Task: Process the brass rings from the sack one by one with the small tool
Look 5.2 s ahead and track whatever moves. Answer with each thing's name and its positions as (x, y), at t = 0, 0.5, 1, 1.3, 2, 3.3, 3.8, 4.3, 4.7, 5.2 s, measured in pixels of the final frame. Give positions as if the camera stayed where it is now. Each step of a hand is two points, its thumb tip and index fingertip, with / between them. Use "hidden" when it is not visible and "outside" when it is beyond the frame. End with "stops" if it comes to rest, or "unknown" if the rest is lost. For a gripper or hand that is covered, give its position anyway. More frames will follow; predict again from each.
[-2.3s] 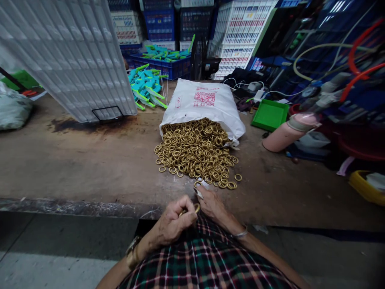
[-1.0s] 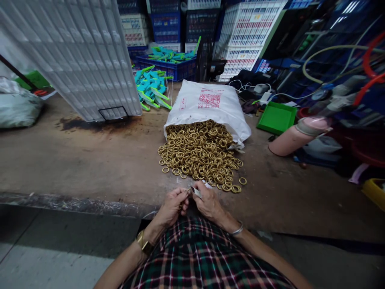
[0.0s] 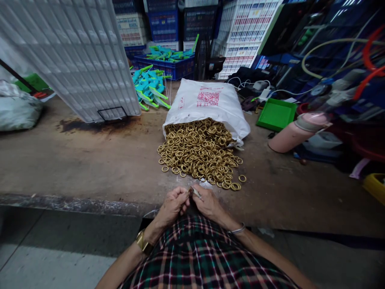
small white-handled knife: (196, 193) (192, 195) (189, 189) (182, 179) (193, 180) (189, 182) (185, 191) (181, 185) (174, 175) (182, 176)
bunch of brass rings: hidden hidden hidden (170, 205) (167, 203) hidden hidden hidden (159, 203) (160, 200)
brass ring: (190, 191) (187, 193) (188, 199) hidden hidden hidden hidden hidden hidden hidden
brass ring: (182, 174) (182, 174) (182, 174) (183, 176) (183, 181) (181, 190) (178, 191) (181, 194) hidden hidden
left hand: (189, 191)/(187, 197) (189, 192)/(187, 198) (188, 199)/(186, 206) (173, 189)/(174, 198) (170, 187)/(169, 192) (180, 191)/(183, 195) (179, 189)/(179, 195) (179, 193)/(180, 199) (162, 188)/(164, 191) (162, 187)/(163, 190)
right hand: (194, 194)/(192, 197) (194, 199)/(191, 200) (192, 194)/(190, 191) (186, 182)/(184, 176) (187, 181)/(187, 184) (182, 185)/(184, 193) (187, 195)/(184, 197) (184, 189)/(181, 186) (179, 177)/(176, 174) (180, 179)/(178, 179)

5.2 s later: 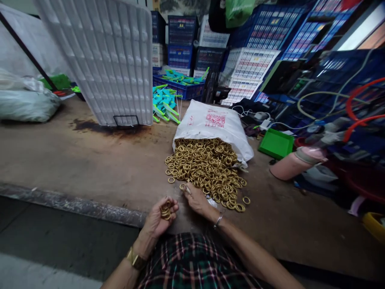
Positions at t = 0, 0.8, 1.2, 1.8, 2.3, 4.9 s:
small white-handled knife: (188, 189) (195, 197) (193, 196) (190, 204) (190, 201) (248, 199)
bunch of brass rings: (166, 211) hidden hidden hidden (178, 217) hidden
brass ring: (183, 187) (186, 201) (186, 201) (185, 202) (190, 210) hidden
left hand: (169, 198)/(170, 201) (186, 201)/(187, 203) (187, 202)/(186, 208) (186, 201)/(185, 206) (189, 212)/(186, 219) unknown
right hand: (186, 193)/(184, 192) (187, 198)/(189, 204) (186, 198)/(189, 206) (193, 210)/(187, 209) (193, 207)/(189, 203) (246, 201)/(248, 200)

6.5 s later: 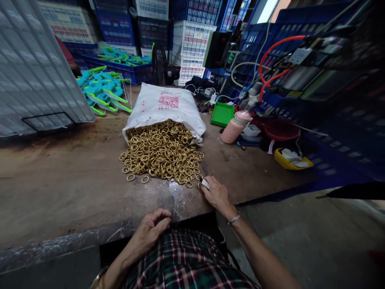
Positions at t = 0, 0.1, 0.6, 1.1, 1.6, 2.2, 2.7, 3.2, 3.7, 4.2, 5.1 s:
small white-handled knife: (205, 183) (204, 183) (175, 189) (169, 197) (169, 195) (162, 208) (155, 195) (143, 182) (156, 184) (155, 193) (158, 190)
brass ring: (200, 185) (200, 185) (167, 202) (158, 205) (159, 208) (155, 211) (151, 214) (127, 219) hidden hidden hidden
brass ring: (145, 179) (145, 179) (145, 179) (145, 179) (145, 179) (145, 179) (145, 179) (147, 185) (149, 192) (148, 206) (147, 202)
left hand: (170, 218)/(173, 218) (169, 215)/(171, 216) (164, 209)/(168, 202) (160, 206)/(161, 210) (157, 209)/(160, 213) (155, 208)/(156, 212) (149, 215)/(152, 222) (127, 213)/(131, 211) (138, 206)/(138, 204) (147, 207)/(150, 203) (143, 203)/(148, 210)
right hand: (204, 184)/(203, 184) (204, 184)/(203, 184) (167, 194)/(167, 196) (159, 202)/(161, 205) (162, 201)/(161, 207) (166, 212)/(161, 214) (160, 198)/(156, 195) (146, 184)/(147, 179) (151, 190)/(154, 191) (147, 206)/(151, 204) (152, 193)/(153, 201)

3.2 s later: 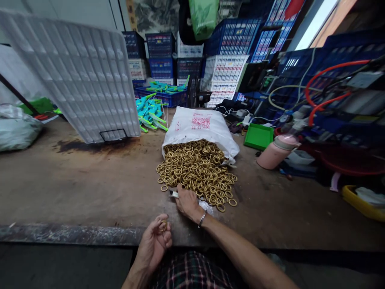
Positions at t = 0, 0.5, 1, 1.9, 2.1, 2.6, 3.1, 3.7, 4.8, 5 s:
small white-handled knife: (174, 194) (188, 199) (187, 207) (189, 205) (184, 214) (182, 218) (166, 197) (170, 196) (185, 204) (186, 203)
brass ring: (162, 226) hidden hidden hidden hidden hidden (163, 238) (157, 233) hidden hidden
brass ring: (179, 198) (181, 205) (180, 219) (179, 214) (178, 216) (176, 219) (167, 221) (160, 227) hidden hidden
brass ring: (164, 188) (164, 188) (164, 188) (164, 188) (164, 188) (164, 188) (164, 188) hidden (178, 214) (178, 214)
left hand: (163, 220)/(165, 220) (172, 216)/(171, 215) (179, 220)/(181, 217) (177, 215)/(179, 223) (176, 214)/(178, 222) (176, 216)/(177, 224) (168, 217)/(175, 223) (162, 213)/(163, 220) (177, 213)/(178, 220) (177, 213)/(178, 220)
right hand: (177, 197)/(178, 192) (182, 204)/(185, 206) (180, 219)/(182, 217) (183, 207)/(183, 215) (188, 218)/(183, 219) (186, 222)/(180, 222) (172, 200)/(167, 191) (174, 198)/(172, 197) (178, 210)/(181, 215) (180, 206)/(182, 213)

